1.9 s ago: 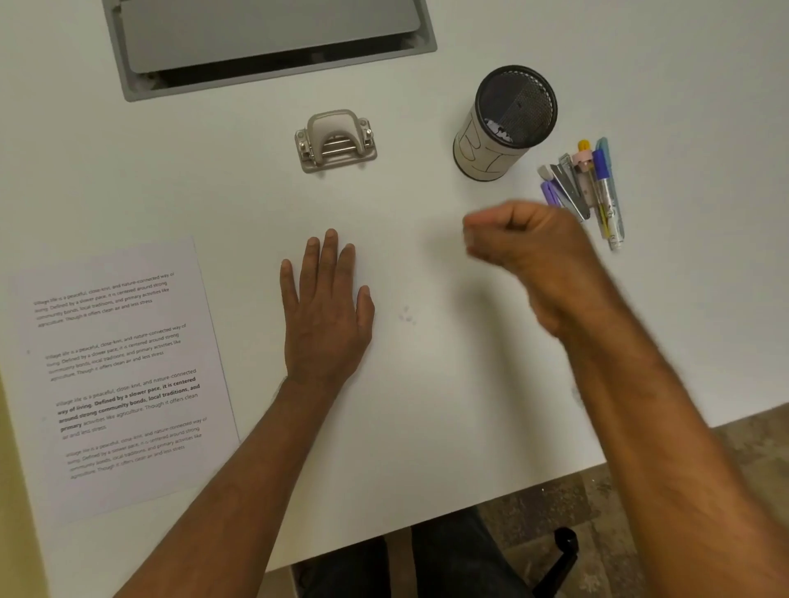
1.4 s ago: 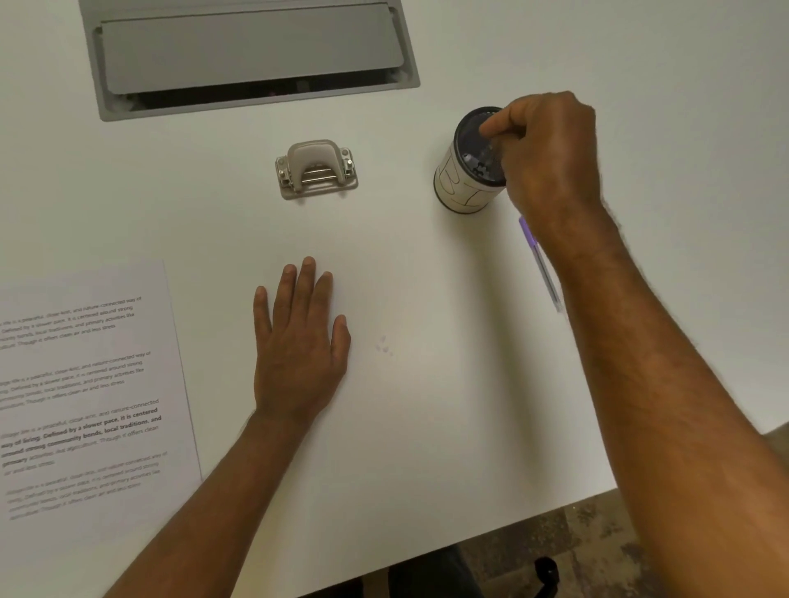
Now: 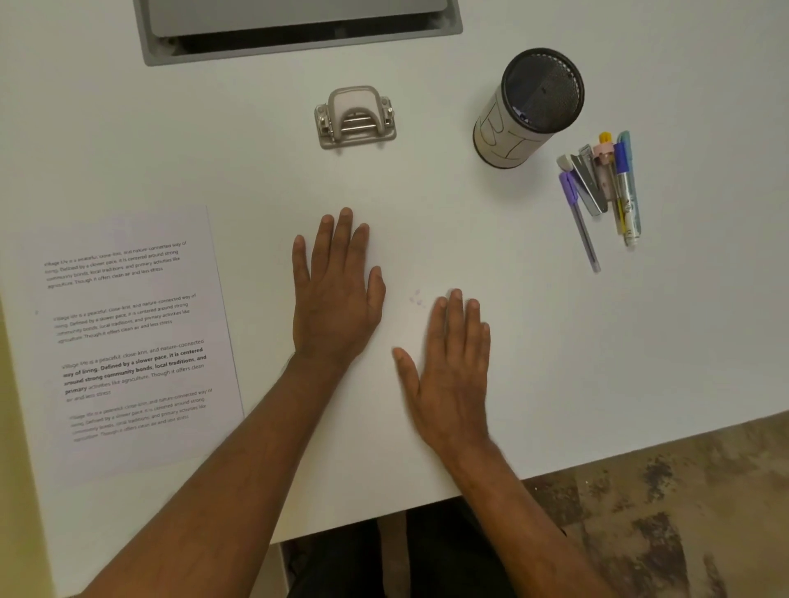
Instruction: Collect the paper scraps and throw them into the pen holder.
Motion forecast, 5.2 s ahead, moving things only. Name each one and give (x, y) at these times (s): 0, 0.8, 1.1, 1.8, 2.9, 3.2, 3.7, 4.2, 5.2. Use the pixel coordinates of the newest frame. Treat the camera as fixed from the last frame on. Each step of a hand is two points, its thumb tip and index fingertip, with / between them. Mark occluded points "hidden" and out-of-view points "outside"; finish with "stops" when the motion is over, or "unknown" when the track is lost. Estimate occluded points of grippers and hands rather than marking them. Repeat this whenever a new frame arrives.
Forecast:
tiny white paper scrap: (419, 291) (406, 293) (410, 292) (533, 95) hidden hidden hidden hidden hidden
tiny white paper scrap: hidden hidden hidden (421, 291) (421, 291) (421, 291) (421, 291) (411, 289) (539, 84)
right hand: (401, 344)/(443, 298) (409, 296)/(412, 290) (419, 289)/(420, 295) (546, 88)/(542, 95) (494, 200)/(485, 198) (438, 305)/(435, 295) (428, 299)/(428, 279) (422, 291)/(420, 285) (554, 82)/(551, 75)

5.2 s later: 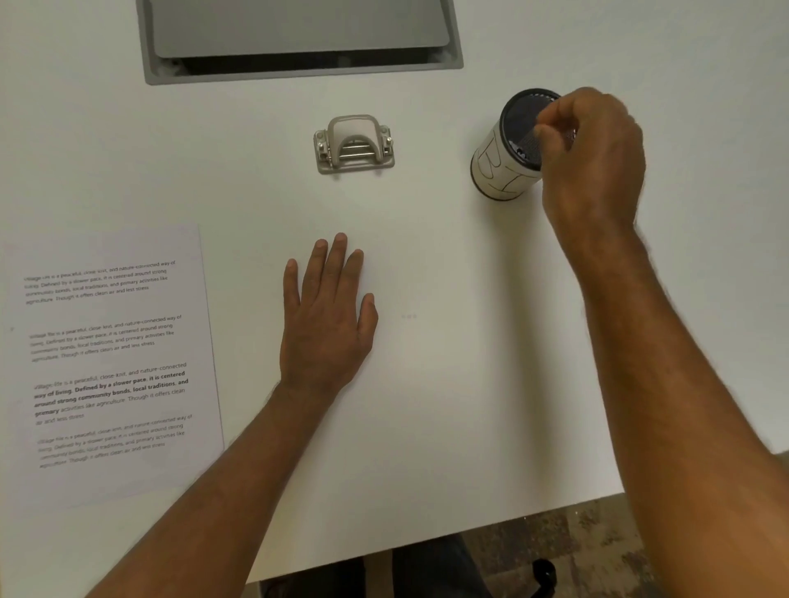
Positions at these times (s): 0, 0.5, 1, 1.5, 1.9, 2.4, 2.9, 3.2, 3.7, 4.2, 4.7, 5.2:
tiny white paper scrap: (404, 317) (404, 317) (404, 317) (404, 317) (400, 315) (427, 299) (540, 127) hidden hidden hidden hidden hidden
right hand: (552, 122)/(548, 115) (570, 109)/(556, 101) (424, 351)/(439, 318) (407, 329)/(423, 310) (407, 316)/(408, 316) (446, 302)/(434, 303) (558, 126)/(554, 126) (552, 111)/(548, 103) (571, 124)/(562, 112) (431, 317)/(428, 304) (417, 308)/(416, 303) (428, 307)/(423, 311)

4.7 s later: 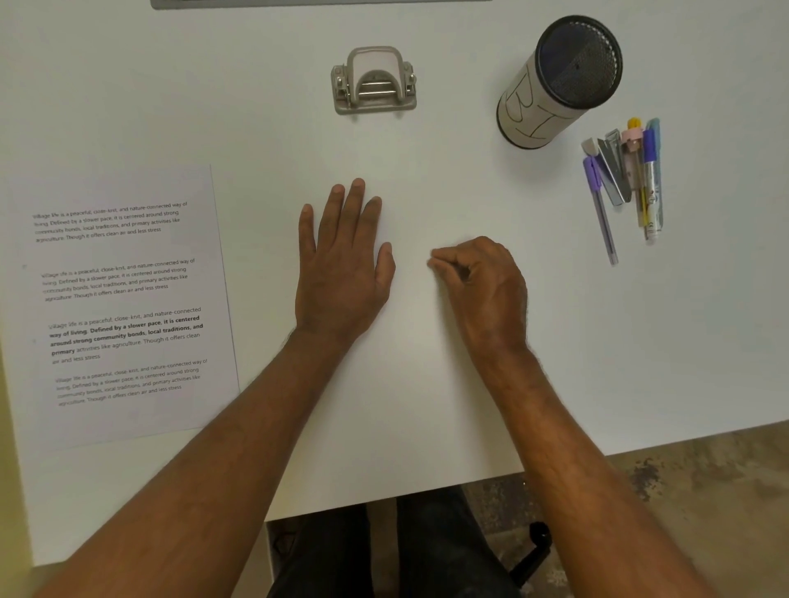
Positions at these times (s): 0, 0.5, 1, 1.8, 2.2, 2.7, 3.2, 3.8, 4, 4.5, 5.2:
tiny white paper scrap: (430, 258) (433, 252) (580, 109) (593, 30) hidden hidden hidden hidden hidden hidden hidden
right hand: (436, 258)/(435, 254) (447, 257)/(442, 262) (587, 125)/(581, 122) (614, 31)/(609, 20) (626, 82)/(609, 65) (447, 267)/(442, 258) (440, 257)/(435, 263) (467, 250)/(457, 247) (450, 258)/(445, 247) (434, 253)/(428, 248) (515, 211)/(503, 210)

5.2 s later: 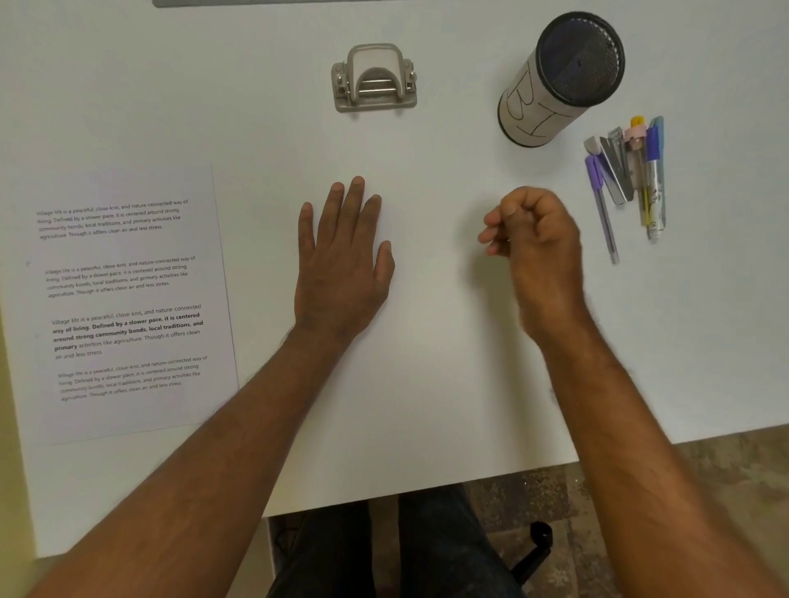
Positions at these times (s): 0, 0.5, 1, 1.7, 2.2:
right hand: (515, 209)/(503, 208) (605, 49)/(589, 46) (580, 96)/(565, 86) (436, 250)/(433, 249) (461, 261)/(443, 257)

